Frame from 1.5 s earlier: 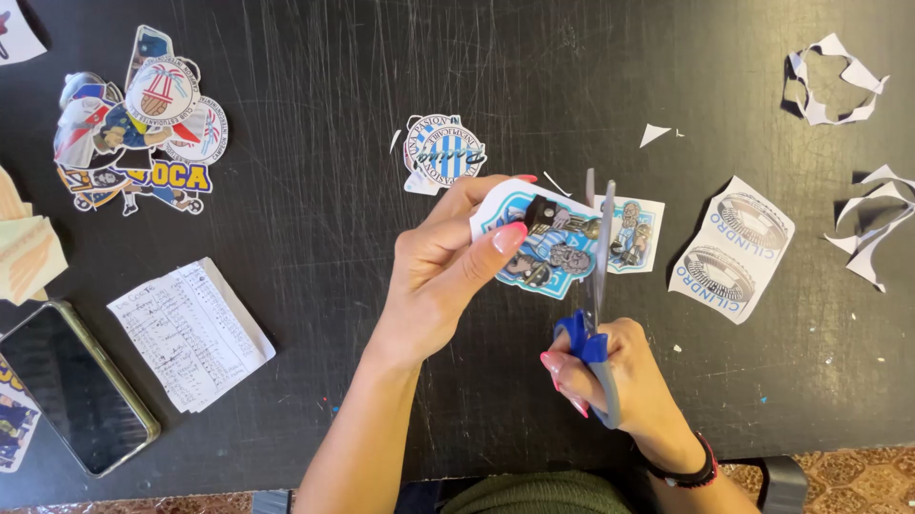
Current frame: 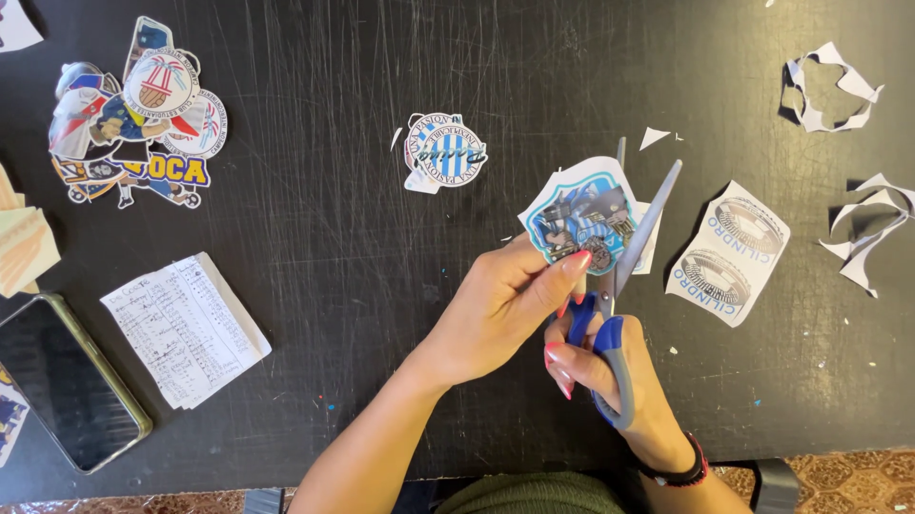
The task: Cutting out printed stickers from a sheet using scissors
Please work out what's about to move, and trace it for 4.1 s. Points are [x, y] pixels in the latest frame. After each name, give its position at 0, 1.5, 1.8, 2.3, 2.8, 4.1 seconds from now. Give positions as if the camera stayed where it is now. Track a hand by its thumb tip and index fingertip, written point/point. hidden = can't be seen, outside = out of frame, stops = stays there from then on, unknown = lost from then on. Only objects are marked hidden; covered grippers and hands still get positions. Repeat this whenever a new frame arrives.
blue and grey scissors: [606, 296] [610, 304] [589, 310] [611, 312] [624, 304] [636, 296]
blue shield sticker with trophies: [582, 220] [593, 218] [547, 236] [568, 273] [588, 283] [597, 285]
left hand: [577, 262]/[565, 308] [578, 267]/[571, 314] [557, 245]/[533, 282] [581, 281]/[596, 302] [601, 291]/[564, 360] [576, 270]/[564, 313]
right hand: [550, 347]/[567, 381] [552, 354]/[570, 384] [542, 368]/[567, 393] [559, 374]/[564, 390] [556, 352]/[567, 369] [568, 348]/[569, 366]

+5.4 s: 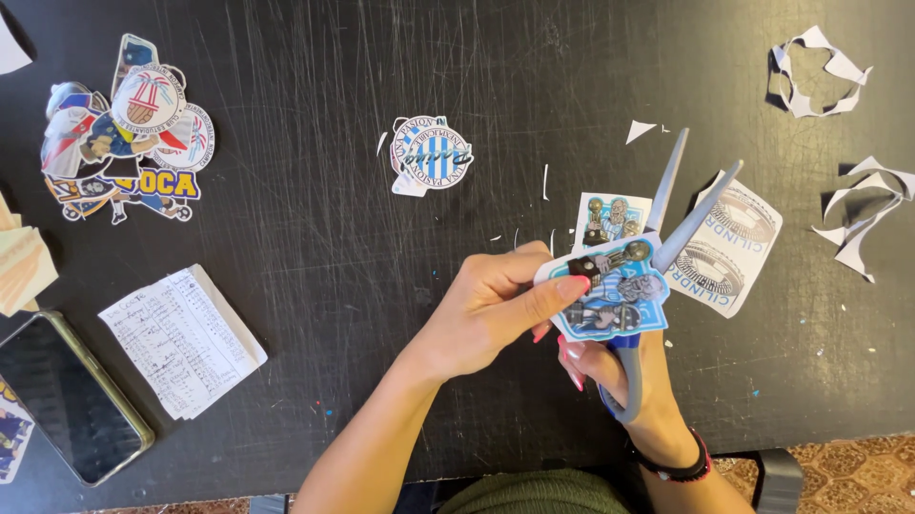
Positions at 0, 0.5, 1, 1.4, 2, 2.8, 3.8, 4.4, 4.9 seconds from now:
blue and grey scissors: [638, 296] [631, 293] [624, 287] [619, 292] [607, 292] [593, 296] [572, 304] [544, 318] [544, 315]
blue shield sticker with trophies: [605, 288] [587, 280] [575, 276] [568, 276] [553, 267] [525, 257] [490, 253] [458, 254] [456, 253]
left hand: [574, 287]/[549, 334] [555, 268]/[537, 306] [546, 262]/[534, 301] [539, 258]/[525, 302] [525, 249]/[507, 284] [503, 232]/[496, 263] [481, 223]/[462, 256] [469, 217]/[474, 223] [472, 218]/[481, 206]
right hand: [565, 337]/[559, 333] [561, 337]/[576, 368] [556, 339]/[576, 373] [556, 341]/[567, 366] [552, 341]/[561, 368] [537, 347]/[556, 378] [526, 359]/[560, 396] [516, 379]/[539, 401] [510, 375]/[548, 405]

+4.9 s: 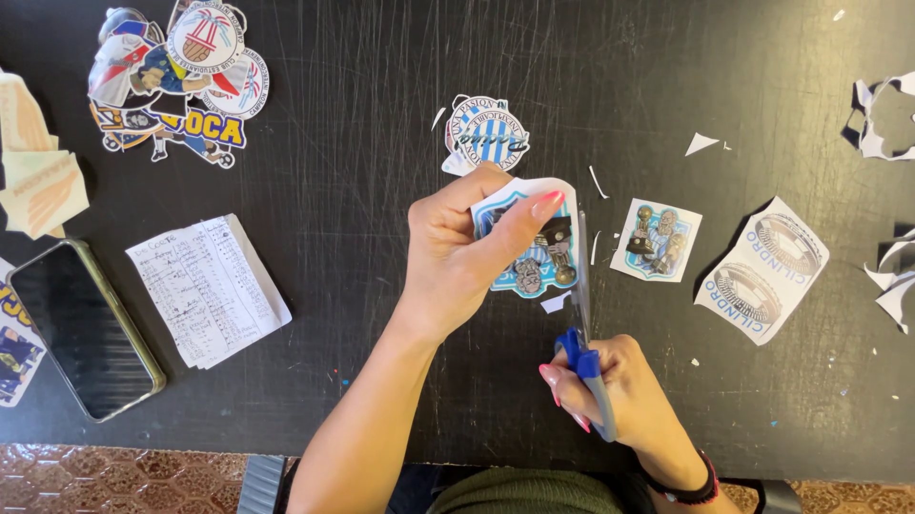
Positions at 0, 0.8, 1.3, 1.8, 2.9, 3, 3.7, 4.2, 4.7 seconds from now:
blue and grey scissors: [582, 314] [619, 304] [636, 309] [622, 311] [661, 319] [665, 317] [658, 316] [646, 319] [646, 317]
blue shield sticker with trophies: [525, 237] [607, 196] [635, 231] [641, 229] [672, 238] [676, 238] [666, 237] [654, 238] [656, 238]
left hand: [550, 203]/[559, 192] [595, 228]/[573, 275] [621, 266]/[588, 312] [604, 253]/[583, 286] [648, 279]/[615, 322] [650, 280]/[615, 323] [635, 275]/[620, 313] [624, 277]/[602, 315] [629, 274]/[608, 316]
right hand: [540, 369]/[574, 405] [560, 345]/[583, 386] [577, 357]/[582, 383] [562, 362]/[576, 389] [584, 348]/[592, 358] [587, 345]/[590, 370] [587, 346]/[587, 361] [580, 347]/[580, 370] [583, 349]/[580, 362]

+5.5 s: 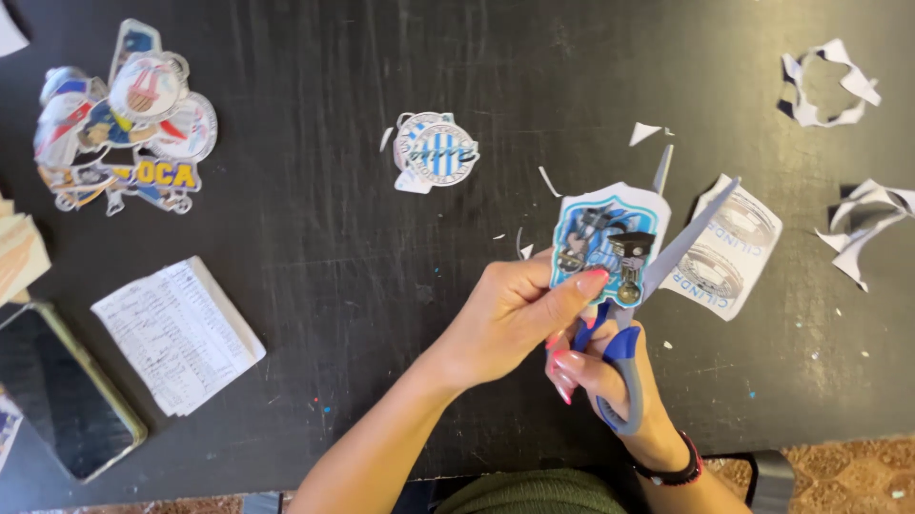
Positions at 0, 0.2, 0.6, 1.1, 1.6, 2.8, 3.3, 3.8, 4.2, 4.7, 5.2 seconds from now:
blue and grey scissors: [626, 307] [635, 305] [637, 305] [620, 309] [629, 305] [623, 306] [622, 306] [622, 305] [599, 305] [578, 306] [577, 307]
blue shield sticker with trophies: [609, 244] [612, 253] [615, 255] [597, 255] [602, 257] [599, 261] [598, 261] [596, 263] [564, 217] [537, 241] [536, 244]
left hand: [593, 281]/[578, 332] [604, 290]/[604, 336] [609, 293]/[608, 334] [582, 284]/[570, 341] [587, 290]/[577, 337] [588, 296]/[570, 342] [585, 297]/[562, 342] [583, 303]/[565, 341] [525, 227]/[535, 255] [512, 238]/[504, 270] [515, 243]/[506, 272]
right hand: [561, 351]/[562, 364] [560, 350]/[573, 381] [559, 346]/[573, 381] [549, 354]/[560, 368] [555, 345]/[574, 383] [557, 344]/[580, 383] [561, 347]/[584, 387] [556, 339]/[571, 371] [543, 354]/[566, 383] [538, 372]/[565, 403] [533, 365]/[555, 388]

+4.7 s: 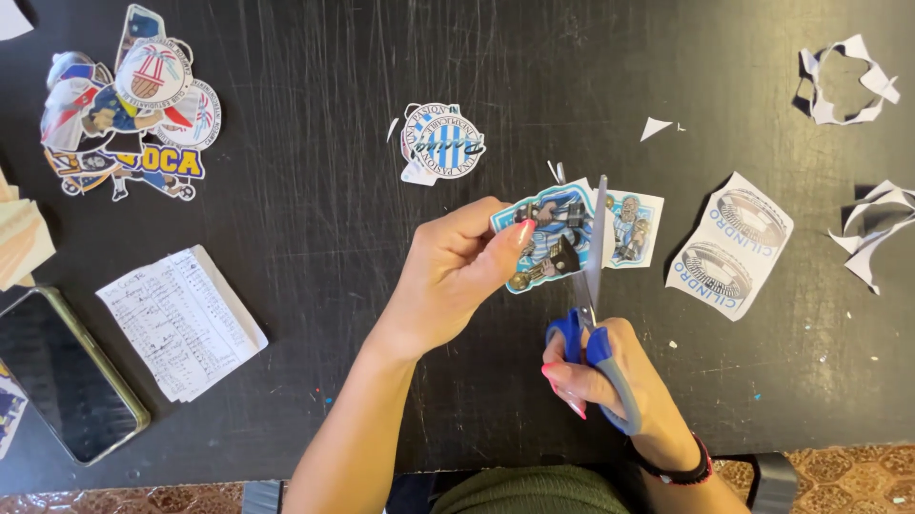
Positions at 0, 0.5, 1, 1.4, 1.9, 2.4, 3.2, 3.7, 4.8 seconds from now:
blue and grey scissors: [586, 303] [584, 304] [596, 307] [617, 307] [629, 305] [627, 305] [617, 302] [614, 301] [601, 304]
blue shield sticker with trophies: [548, 236] [546, 238] [549, 250] [576, 277] [594, 290] [589, 291] [578, 271] [574, 253] [554, 241]
left hand: [522, 232]/[513, 264] [525, 236]/[515, 266] [565, 260]/[563, 270] [592, 281]/[601, 299] [605, 295]/[611, 314] [603, 295]/[614, 297] [582, 280]/[581, 322] [571, 263]/[571, 283] [548, 247]/[560, 246]
right hand: [544, 368]/[570, 399] [538, 361]/[561, 385] [551, 377]/[575, 400] [563, 374]/[565, 389] [557, 339]/[578, 385] [560, 338]/[580, 386] [557, 335]/[584, 389] [551, 337]/[577, 385] [542, 344]/[571, 384]

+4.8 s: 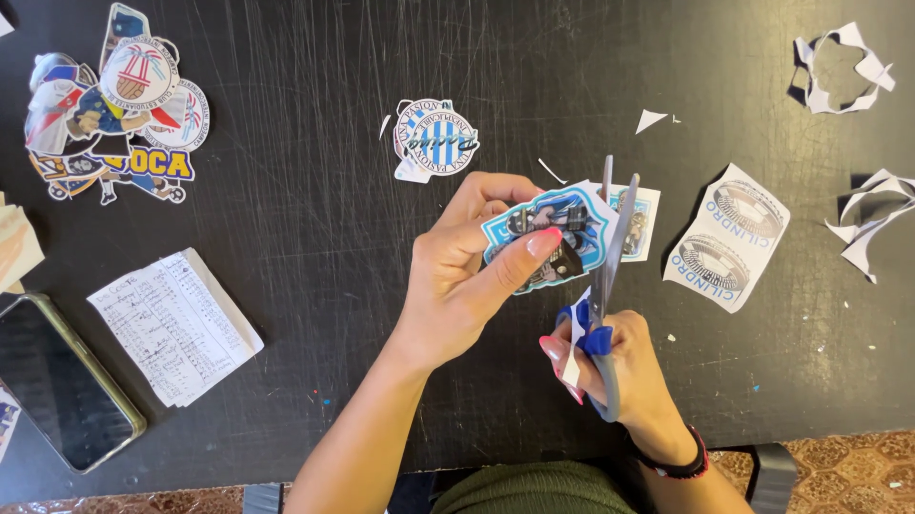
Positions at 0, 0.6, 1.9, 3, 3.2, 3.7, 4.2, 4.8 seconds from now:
blue and grey scissors: [599, 298] [593, 304] [607, 299] [637, 304] [639, 304] [642, 302] [597, 294] [580, 301]
blue shield sticker with trophies: [550, 237] [542, 236] [570, 259] [598, 275] [601, 277] [603, 279] [545, 233] [525, 236]
left hand: [544, 243]/[556, 242] [538, 242]/[544, 243] [573, 257]/[556, 292] [593, 279]/[605, 289] [599, 280]/[609, 292] [602, 285]/[602, 303] [544, 224]/[554, 233] [537, 227]/[529, 251]
right hand: [540, 340]/[570, 380] [536, 346]/[566, 383] [551, 354]/[557, 367] [557, 349]/[564, 350] [562, 347]/[572, 351] [564, 335]/[577, 354] [541, 341]/[558, 373] [537, 362]/[562, 395]

